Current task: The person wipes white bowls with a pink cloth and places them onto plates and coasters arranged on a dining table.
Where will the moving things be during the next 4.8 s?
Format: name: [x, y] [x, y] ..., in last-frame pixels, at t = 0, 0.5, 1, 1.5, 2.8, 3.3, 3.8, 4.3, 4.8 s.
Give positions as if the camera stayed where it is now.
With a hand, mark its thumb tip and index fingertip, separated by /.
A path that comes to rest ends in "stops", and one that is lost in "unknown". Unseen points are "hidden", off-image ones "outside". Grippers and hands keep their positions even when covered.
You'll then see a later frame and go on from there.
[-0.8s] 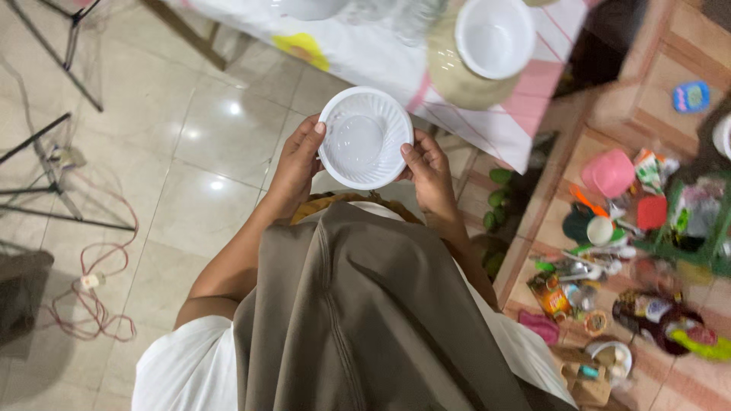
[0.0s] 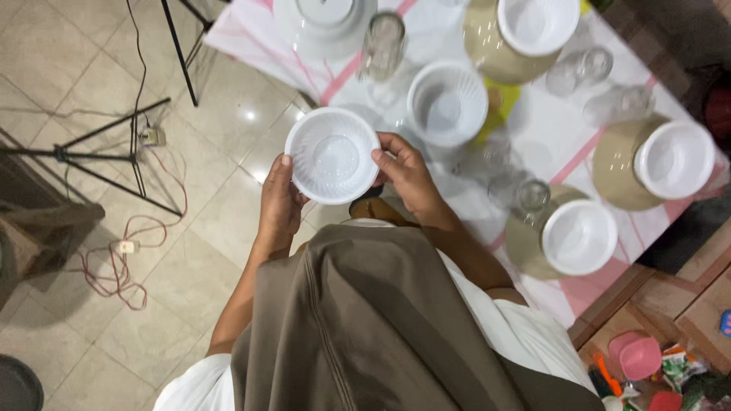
white ribbed plastic bowl: [332, 155] [309, 120] [301, 87] [284, 63] [258, 49] [258, 49] [258, 49] [258, 49] hidden
left hand: [284, 156]/[303, 147] [255, 109]/[267, 106] [245, 54]/[256, 61] [224, 30]/[233, 38] [200, 64]/[197, 45] [370, 220]/[407, 189] [440, 262]/[487, 248] [463, 277]/[499, 260] [492, 292]/[526, 280]
right hand: [376, 148]/[369, 137] [347, 126]/[345, 104] [312, 134]/[319, 117] [285, 114]/[326, 92] [256, 165]/[285, 134] [393, 228]/[431, 213] [464, 281]/[498, 286] [467, 287]/[497, 295] [488, 301]/[514, 309]

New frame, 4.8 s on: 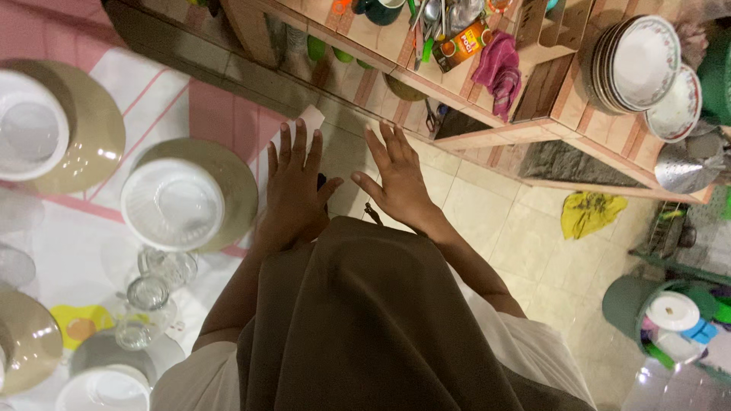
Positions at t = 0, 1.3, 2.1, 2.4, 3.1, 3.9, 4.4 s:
pink cloth: [499, 71] [499, 71] [492, 82] [490, 88] [488, 92] [480, 97] [480, 97]
beige cutlery holder: [551, 29] [551, 29] [551, 29] [551, 29] [551, 29] [558, 55] [534, 69]
left hand: [339, 182]/[316, 133] [397, 158]/[390, 109] [387, 149]/[379, 111] [391, 130]/[382, 113] [396, 103]/[391, 97] [384, 121]/[379, 113] [413, 115]/[404, 98]
right hand: [356, 177]/[370, 130] [428, 135]/[435, 104] [470, 120]/[493, 97] [468, 109]/[489, 95] [465, 116]/[489, 101] [532, 86]/[520, 87] [523, 112]/[532, 100]

